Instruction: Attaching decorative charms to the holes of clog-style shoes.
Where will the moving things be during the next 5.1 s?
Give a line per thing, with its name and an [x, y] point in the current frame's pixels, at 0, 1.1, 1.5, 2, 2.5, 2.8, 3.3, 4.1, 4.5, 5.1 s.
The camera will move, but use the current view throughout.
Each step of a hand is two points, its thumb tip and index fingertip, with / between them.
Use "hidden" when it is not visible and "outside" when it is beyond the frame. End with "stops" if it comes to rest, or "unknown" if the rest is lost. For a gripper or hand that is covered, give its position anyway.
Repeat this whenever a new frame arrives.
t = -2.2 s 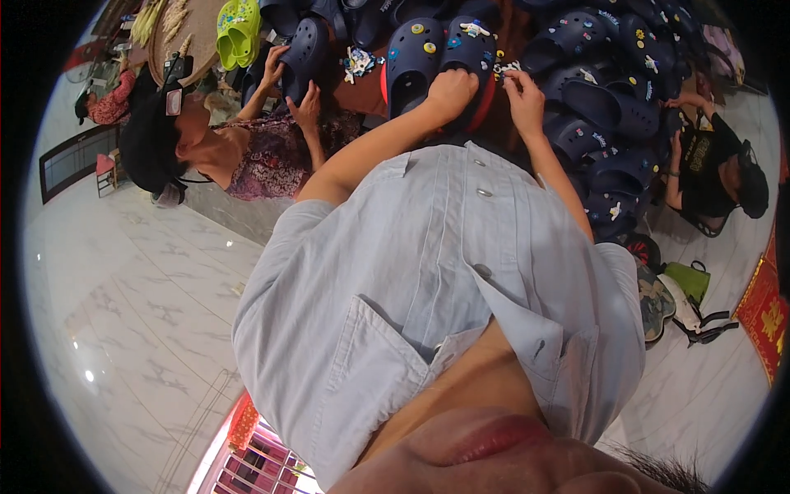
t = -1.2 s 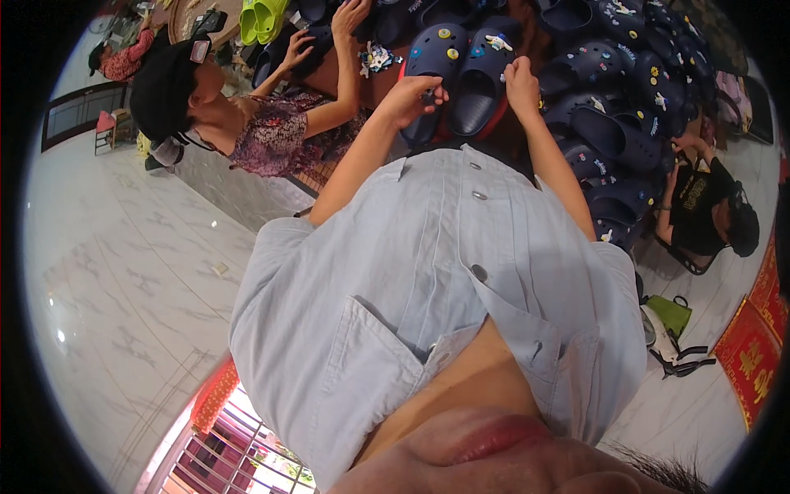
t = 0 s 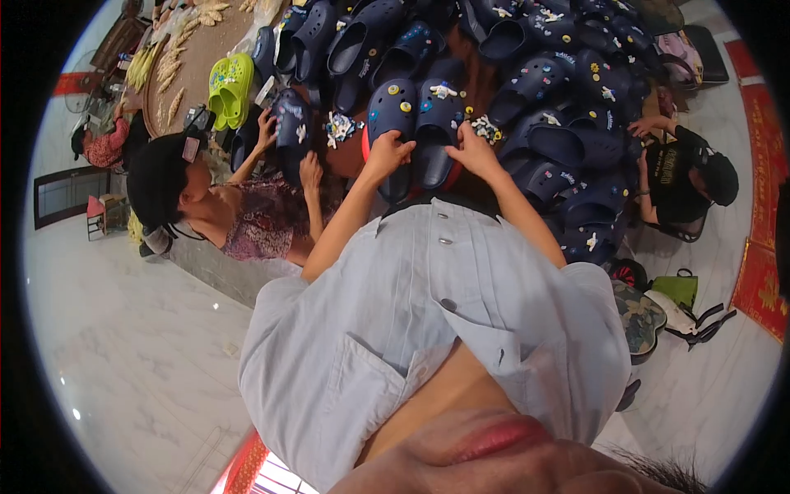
navy clog with round yellow and blue charms: [391, 127] [401, 70] [421, 25] [423, 30] [397, 65] stops
navy clog with white figure charm: [438, 123] [451, 81] [458, 39] [457, 49] [443, 44] stops
plain navy clog: [576, 146] [576, 146] [576, 146] [576, 146] [576, 146] [559, 136] [433, 122] [429, 118] [430, 124] hidden
navy clog with blue Alice lettering: [546, 183] [546, 183] [546, 183] [546, 183] [546, 183] [546, 183] [546, 183] [546, 183] [538, 184] [441, 122]
left hand: [416, 145]/[409, 148] [428, 88]/[409, 94] [444, 37]/[427, 39] [447, 42]/[433, 40] [436, 78]/[435, 82] [394, 136]/[397, 141] [402, 134]/[401, 123] [400, 115]/[390, 107] [408, 125]/[397, 123] [385, 123]/[379, 127]
right hand: [446, 150]/[462, 139] [505, 166]/[509, 168] [512, 216]/[516, 218] [509, 226]/[514, 227] [564, 165]/[569, 165] [567, 151]/[568, 161] [447, 125]/[453, 125] [526, 198]/[528, 202] [541, 200]/[538, 198] [478, 125]/[480, 128]

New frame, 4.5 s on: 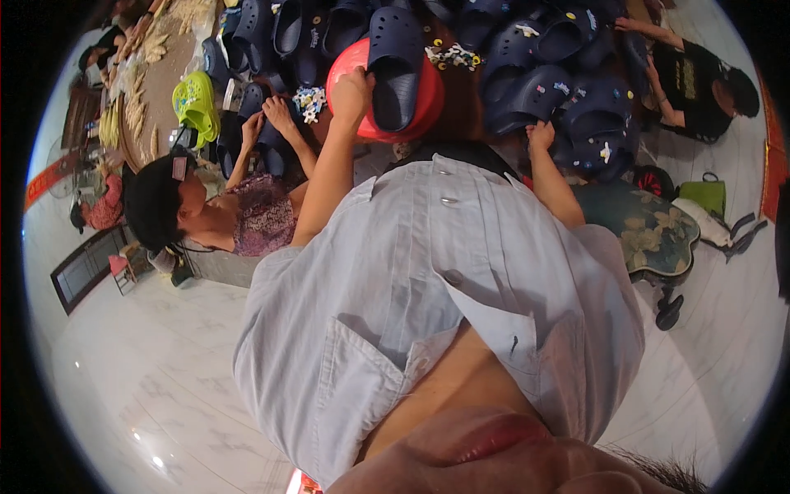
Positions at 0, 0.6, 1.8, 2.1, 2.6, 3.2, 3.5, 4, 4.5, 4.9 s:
navy clog with blue Alice lettering: [528, 100] [382, 64] [343, 88] stops
left hand: [373, 77]/[362, 79] [345, 84]/[342, 89] [389, 100]/[382, 97] [425, 101]/[423, 93] [426, 115]/[424, 109] [367, 79]/[359, 60] [375, 78]/[360, 61] [368, 88]/[354, 71] [371, 91]/[357, 72] [378, 84]/[363, 64]
right hand: [541, 117]/[538, 116] [439, 55]/[444, 57] [433, 76]/[435, 54] [431, 80]/[432, 58] [434, 76]/[437, 63] [480, 60]/[482, 57] [468, 101]/[471, 89] [461, 77]/[464, 59] [459, 78]/[459, 63] [470, 75]/[470, 67]

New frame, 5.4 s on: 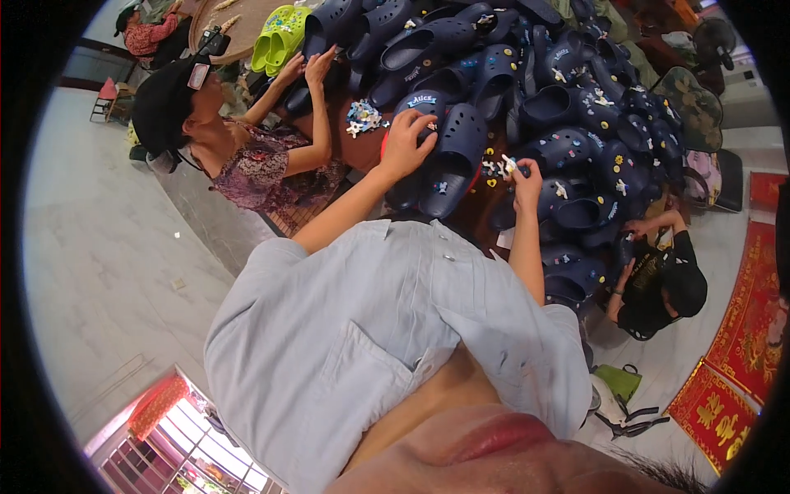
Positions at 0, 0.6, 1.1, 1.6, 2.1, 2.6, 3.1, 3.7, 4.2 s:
white figure charm: [510, 165] [434, 154] [448, 158] [461, 152] [489, 130] [477, 116] [473, 115] stops
left hand: [434, 139]/[434, 122] [435, 135]/[453, 139] [438, 135]/[459, 135] [449, 140]/[464, 145] [461, 150]/[464, 158] [462, 145]/[463, 138] [461, 147]/[462, 141] stops
right hand: [513, 173]/[517, 165] [447, 169]/[436, 148] [458, 168]/[457, 151] [469, 164]/[471, 146] [492, 141]/[494, 135] [484, 118]/[491, 119] [481, 120]/[482, 115] [485, 137]/[478, 118] [475, 122]/[478, 123]

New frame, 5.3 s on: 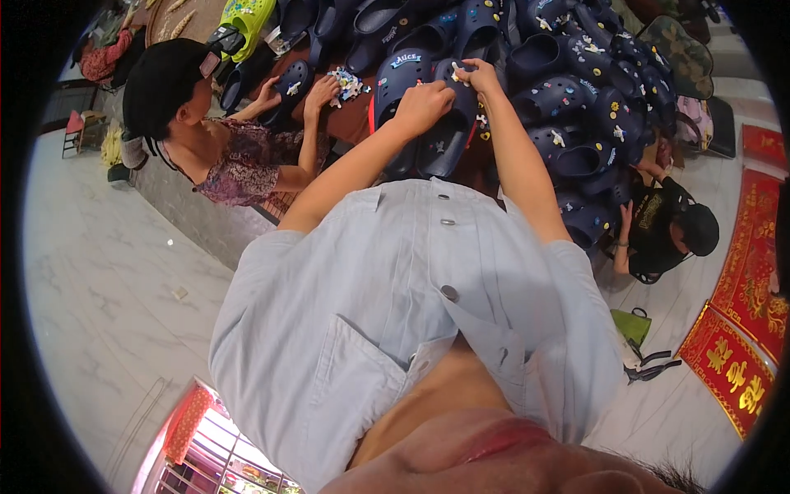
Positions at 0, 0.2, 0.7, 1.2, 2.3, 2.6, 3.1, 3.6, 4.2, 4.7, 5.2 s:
small round blue charm: hidden hidden hidden hidden hidden hidden hidden hidden [437, 83] [443, 87] [453, 83]
left hand: [451, 105]/[449, 100] [451, 105]/[450, 100] [454, 102]/[452, 98] [449, 88]/[450, 79] [451, 113]/[452, 97] [449, 112]/[451, 99] [448, 113]/[449, 100] [449, 112]/[450, 100] [450, 102]/[458, 89] [448, 99]/[461, 71] [450, 91]/[454, 87]
right hand: [451, 71]/[458, 61] [453, 71]/[460, 62] [460, 66]/[463, 60] [446, 81]/[452, 78] [480, 96]/[480, 94] [475, 94]/[480, 95] [469, 98]/[476, 98] [467, 94]/[478, 96] [480, 87]/[486, 87] [445, 92]/[448, 88] [459, 86]/[460, 85]

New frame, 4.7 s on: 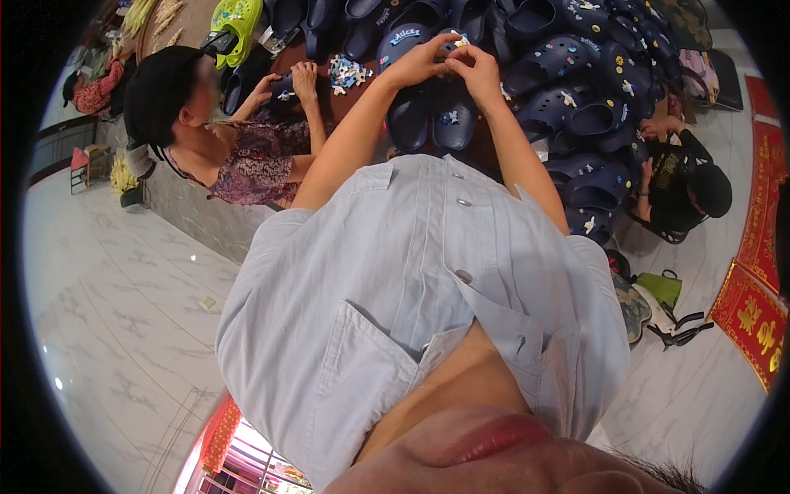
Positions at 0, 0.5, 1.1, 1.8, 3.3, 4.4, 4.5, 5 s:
small round blue charm: [446, 58] [455, 54] [483, 59] [479, 58] [482, 63] [490, 62] [487, 63] [483, 61]
left hand: [453, 69]/[461, 41] [453, 61]/[456, 57] stops
right hand: [448, 63]/[450, 59] [462, 55]/[462, 54] [478, 60]/[482, 57] [473, 63]/[483, 54] [487, 60]/[487, 59] [490, 68]/[495, 59] [487, 69]/[490, 60] [486, 69]/[487, 62]

